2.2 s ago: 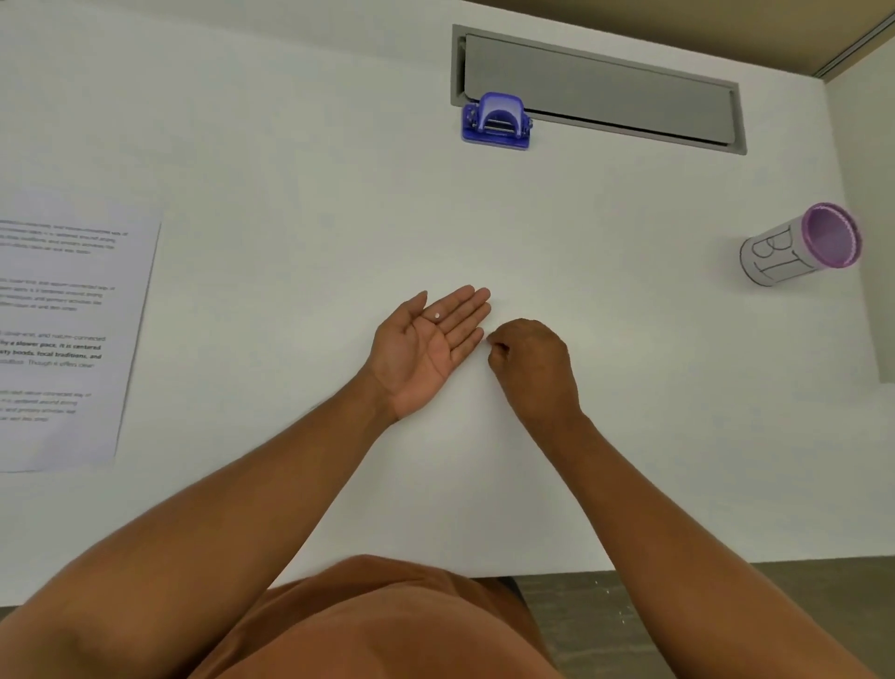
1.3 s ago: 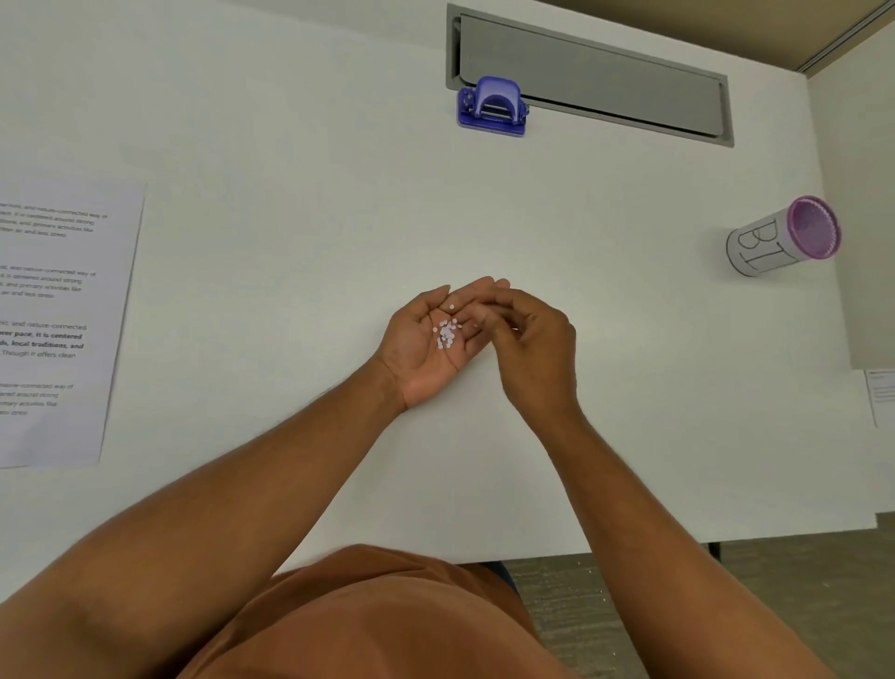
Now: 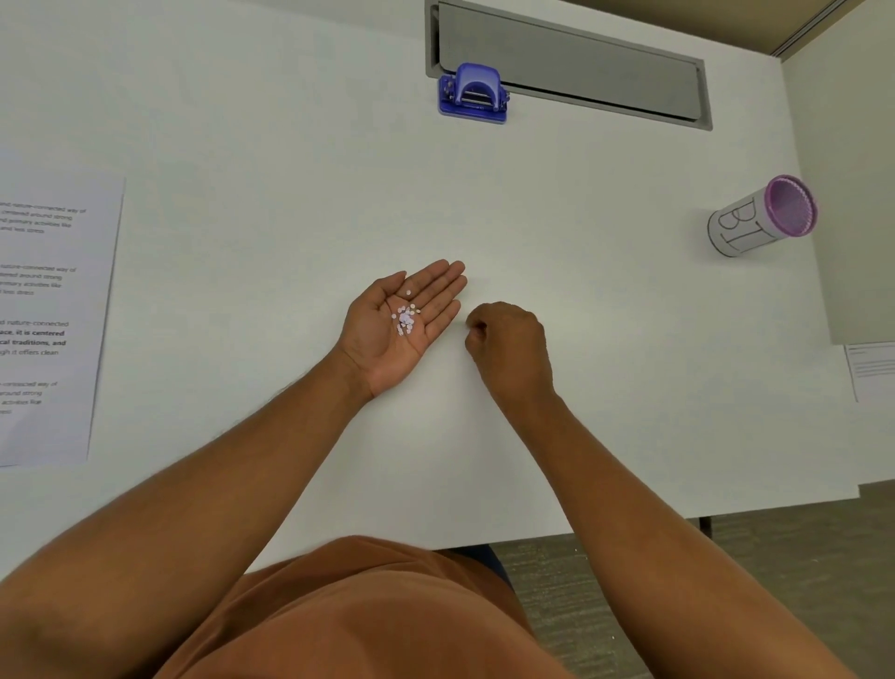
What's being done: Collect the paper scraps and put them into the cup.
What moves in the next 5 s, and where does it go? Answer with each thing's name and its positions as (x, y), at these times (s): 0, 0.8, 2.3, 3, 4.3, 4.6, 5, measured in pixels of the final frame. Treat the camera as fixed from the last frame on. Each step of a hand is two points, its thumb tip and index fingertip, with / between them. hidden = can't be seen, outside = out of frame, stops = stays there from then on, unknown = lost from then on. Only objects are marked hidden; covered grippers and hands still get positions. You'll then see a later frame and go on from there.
small white paper scraps: (406, 319) (425, 324) (417, 358) (429, 356) (417, 332) (400, 319) (410, 318)
left hand: (411, 278)/(450, 270) (428, 286)/(468, 274) (403, 324)/(429, 291) (416, 321)/(440, 289) (410, 292)/(443, 267) (400, 280)/(435, 259) (417, 281)/(457, 268)
right hand: (483, 332)/(474, 330) (455, 313)/(453, 306) (507, 349)/(473, 335) (490, 337)/(478, 334) (538, 334)/(526, 292) (518, 340)/(508, 307) (490, 350)/(498, 324)

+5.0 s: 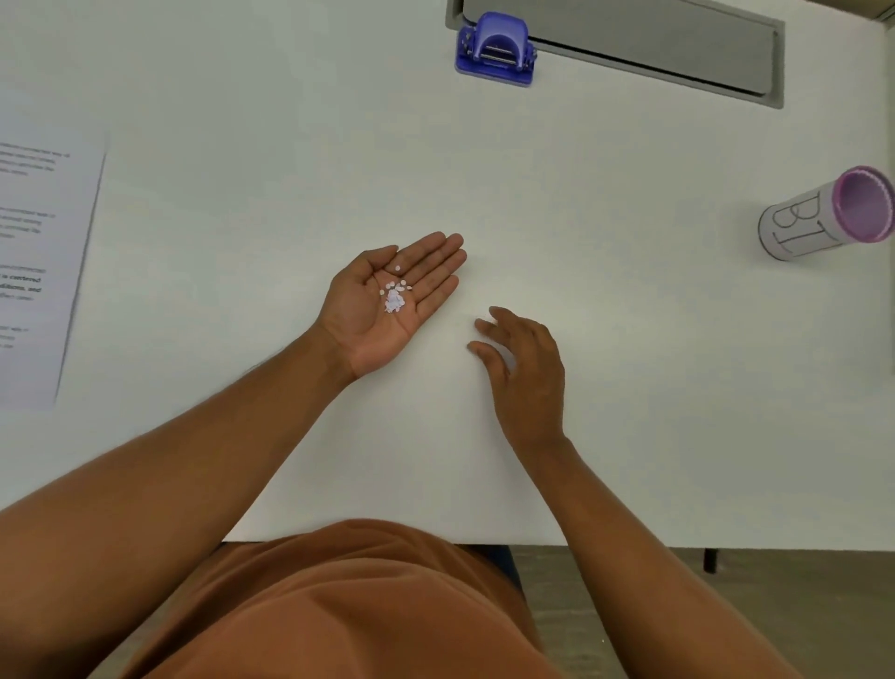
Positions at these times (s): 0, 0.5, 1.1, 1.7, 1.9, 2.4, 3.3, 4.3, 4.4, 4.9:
small white paper scraps: (394, 297) (405, 304) (426, 314) (384, 282) (386, 287) (389, 290) (408, 304) (372, 283) stops
left hand: (405, 256)/(451, 247) (417, 265)/(463, 258) (439, 274)/(486, 269) (395, 241)/(442, 232) (397, 243)/(444, 235) (399, 247)/(445, 239) (420, 266)/(467, 257) (382, 242)/(427, 230) stops
right hand: (480, 340)/(492, 312) (480, 323)/(498, 316) (450, 309)/(454, 299) (489, 347)/(494, 331) (469, 349)/(479, 328) (463, 325)/(471, 332) (421, 320)/(414, 313) (481, 333)/(479, 324) (475, 325)/(476, 314) (464, 321)/(469, 317)

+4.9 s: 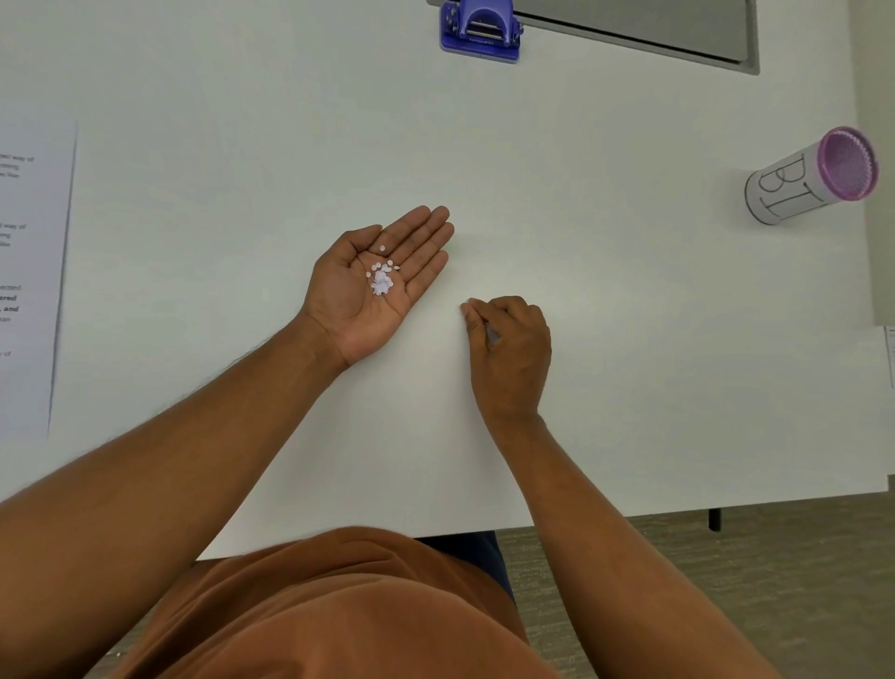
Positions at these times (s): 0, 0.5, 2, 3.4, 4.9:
small white paper scraps: (382, 280) (393, 281) (371, 274) (333, 270) (881, 92)
left hand: (388, 235)/(434, 220) (400, 236)/(445, 222) (377, 227)/(422, 210) (331, 223)/(377, 195) outside
right hand: (474, 307)/(477, 303) (472, 296)/(467, 302) (480, 301)/(477, 306) (552, 287)/(538, 257) outside

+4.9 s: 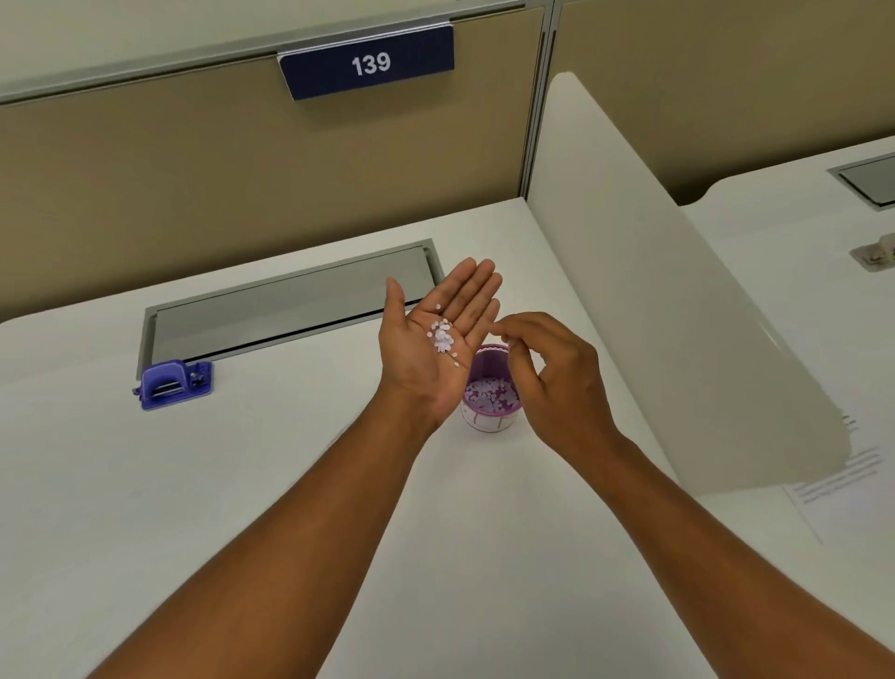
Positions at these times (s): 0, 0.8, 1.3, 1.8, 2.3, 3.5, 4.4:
small white paper scraps: (443, 337) (468, 337) (471, 349) (471, 347) (471, 350) (472, 351) (490, 395)
left hand: (401, 277)/(478, 274) (429, 273)/(510, 279) (427, 274)/(492, 278) (441, 285)/(472, 262) (446, 281)/(475, 258) (431, 276)/(480, 255) (436, 278)/(480, 255)
right hand: (512, 340)/(499, 326) (506, 337)/(485, 312) (500, 348)/(486, 324) (506, 351)/(491, 323) (503, 358)/(495, 335) (510, 361)/(493, 346) (514, 361)/(498, 341)

